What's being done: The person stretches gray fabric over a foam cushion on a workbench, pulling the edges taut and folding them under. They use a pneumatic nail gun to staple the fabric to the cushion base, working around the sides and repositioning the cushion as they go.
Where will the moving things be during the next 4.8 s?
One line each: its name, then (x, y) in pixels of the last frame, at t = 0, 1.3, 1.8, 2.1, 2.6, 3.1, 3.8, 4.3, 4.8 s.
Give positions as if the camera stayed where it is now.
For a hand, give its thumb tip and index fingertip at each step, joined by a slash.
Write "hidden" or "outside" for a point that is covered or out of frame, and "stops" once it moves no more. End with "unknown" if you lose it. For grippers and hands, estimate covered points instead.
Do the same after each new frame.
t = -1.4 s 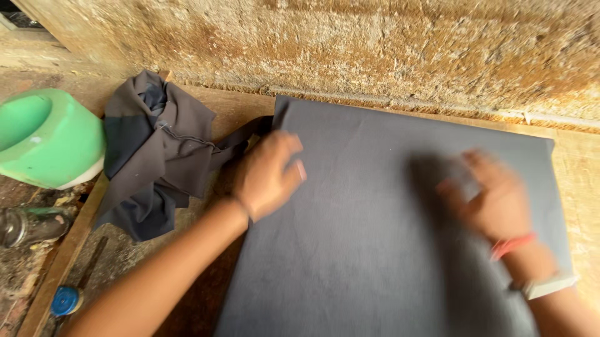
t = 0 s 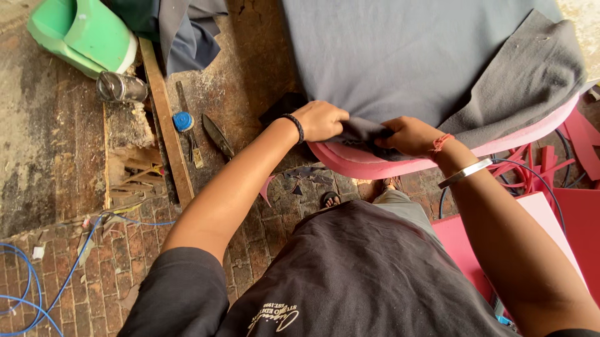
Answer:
gray fabric-covered foam cushion: (422, 51) (407, 65) (407, 62) (409, 51) (418, 47) (411, 45) (410, 59) (405, 65) (399, 69)
left hand: (338, 129)/(343, 122) (347, 167)/(350, 157) (338, 155)/(346, 161) (336, 157)/(340, 150) (305, 98)/(325, 97) (306, 104)/(315, 104) (319, 124)/(325, 130) (306, 144)/(324, 147) (302, 153)/(316, 157)
right hand: (378, 144)/(377, 139) (378, 174)/(375, 163) (384, 178)/(379, 173) (388, 167)/(390, 157) (366, 153)/(370, 141) (374, 149)/(370, 140) (370, 154)/(358, 147) (361, 179)/(363, 165) (373, 185)/(362, 178)

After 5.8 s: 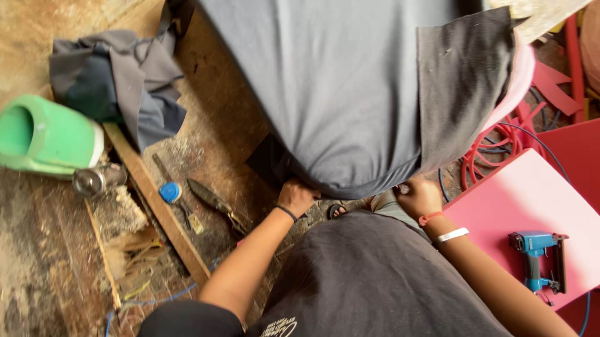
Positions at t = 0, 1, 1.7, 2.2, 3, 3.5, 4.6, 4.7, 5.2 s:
gray fabric-covered foam cushion: (352, 61) (351, 22) (365, 10) (364, 31) (376, 30) (372, 23) (388, 39) (380, 42) (349, 36)
left hand: (318, 191)/(322, 191) (404, 137)/(422, 105) (470, 125)/(483, 113) (530, 60)/(521, 53) (537, 50)/(530, 47) (566, 25)/(563, 22) (370, 45)/(371, 22) (335, 69)/(330, 48) (310, 173)/(305, 179)
right hand: (395, 186)/(398, 183) (519, 89)/(512, 103) (515, 89)/(529, 90) (513, 126)/(512, 117) (498, 106)/(484, 109) (502, 97)/(486, 105) (350, 144)/(339, 117) (339, 142)/(326, 115) (289, 130)/(285, 118)

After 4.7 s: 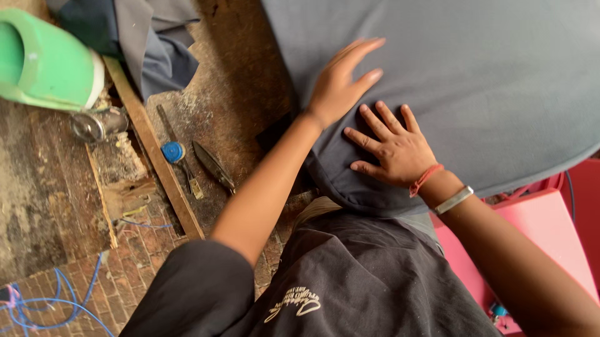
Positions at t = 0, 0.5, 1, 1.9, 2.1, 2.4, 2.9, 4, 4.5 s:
gray fabric-covered foam cushion: (441, 61) (417, 20) outside outside outside outside (405, 5) (363, 42) (336, 50)
left hand: (373, 77)/(375, 48) (314, 174)/(307, 174) (309, 172)/(311, 168) (302, 166)/(305, 166) (286, 143)/(290, 142) (292, 139)/(290, 138) (282, 152)/(263, 157) outside outside
right hand: (353, 168)/(346, 130) (300, 135)/(299, 114) (287, 139)/(290, 119) (267, 135)/(275, 126) (271, 133)/(280, 126) (284, 135)/(296, 119) (273, 113)/(285, 103) outside outside

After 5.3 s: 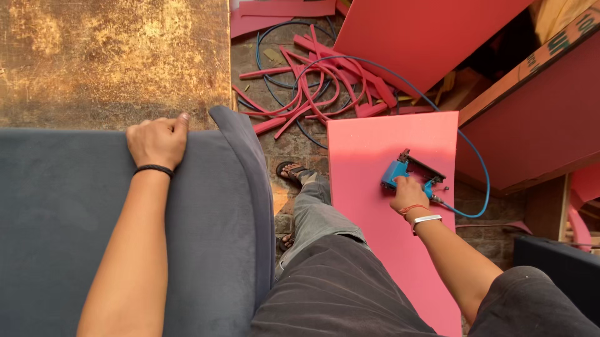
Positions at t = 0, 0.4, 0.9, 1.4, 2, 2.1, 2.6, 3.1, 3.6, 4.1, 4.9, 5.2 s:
gray fabric-covered foam cushion: (94, 239) (87, 246) (88, 257) (94, 257) (94, 257) (94, 257) (83, 256) (79, 261) (79, 262) (106, 288) (98, 285) (95, 283)
blue pneumatic nail gun: (409, 176) (407, 180) (398, 136) (153, 21) (97, 54) (97, 54) (97, 54) (101, 47) (106, 41) (110, 34) outside outside
left hand: (185, 117)/(180, 134) (174, 120)/(182, 135) (178, 109)/(180, 130) (112, 94)/(94, 83) outside outside outside outside outside outside outside outside
right hand: (399, 199)/(398, 184) (403, 192)/(411, 179) (391, 148)/(404, 131) (165, 29)/(141, 16) outside outside outside outside outside (56, 60)/(49, 45) outside outside

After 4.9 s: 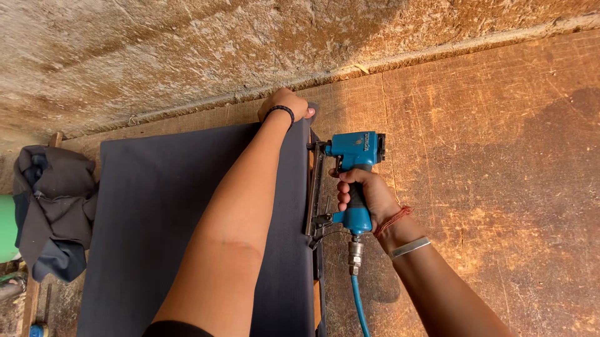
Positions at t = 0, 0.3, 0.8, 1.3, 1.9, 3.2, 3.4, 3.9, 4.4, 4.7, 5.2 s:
gray fabric-covered foam cushion: (197, 262) (198, 260) (197, 261) (202, 257) (241, 214) (378, 262) (397, 289) outside outside outside outside
blue pneumatic nail gun: (347, 178) (347, 155) (374, 182) (448, 297) (264, 300) outside outside outside outside stops
left hand: (311, 111)/(295, 115) (312, 112)/(295, 114) (313, 109)/(297, 112) (310, 99)/(300, 79) outside outside outside outside outside outside outside
right hand: (342, 176)/(331, 173) (340, 152)/(332, 154) (363, 179)/(355, 179) (440, 323)/(450, 298) outside/(269, 298) outside outside outside outside outside outside

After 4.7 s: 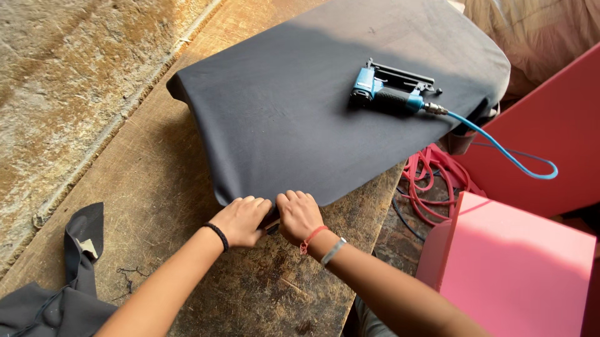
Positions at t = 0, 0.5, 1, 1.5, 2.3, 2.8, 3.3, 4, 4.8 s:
gray fabric-covered foam cushion: (337, 98) (323, 104) (296, 113) (295, 108) (319, 78) (311, 95) (314, 103) (320, 114) (408, 36)
blue pneumatic nail gun: (389, 90) (389, 90) (389, 90) (389, 90) (374, 79) (357, 133) (326, 222) (323, 238) (487, 40)
left hand: (261, 231)/(260, 214) (260, 228)/(254, 231) (246, 237)/(240, 216) (267, 219)/(271, 222) (256, 218)/(250, 217) (255, 217)/(245, 216) (258, 215)/(248, 214) (256, 219)/(245, 223) (402, 177)/(398, 179)
right hand: (289, 216)/(288, 212) (282, 230)/(280, 227) (284, 224)/(285, 225) (277, 220)/(281, 221) (374, 109)/(389, 72) (357, 155)/(355, 117) (330, 233)/(322, 216) (333, 248)/(309, 223) (470, 57)/(495, 27)

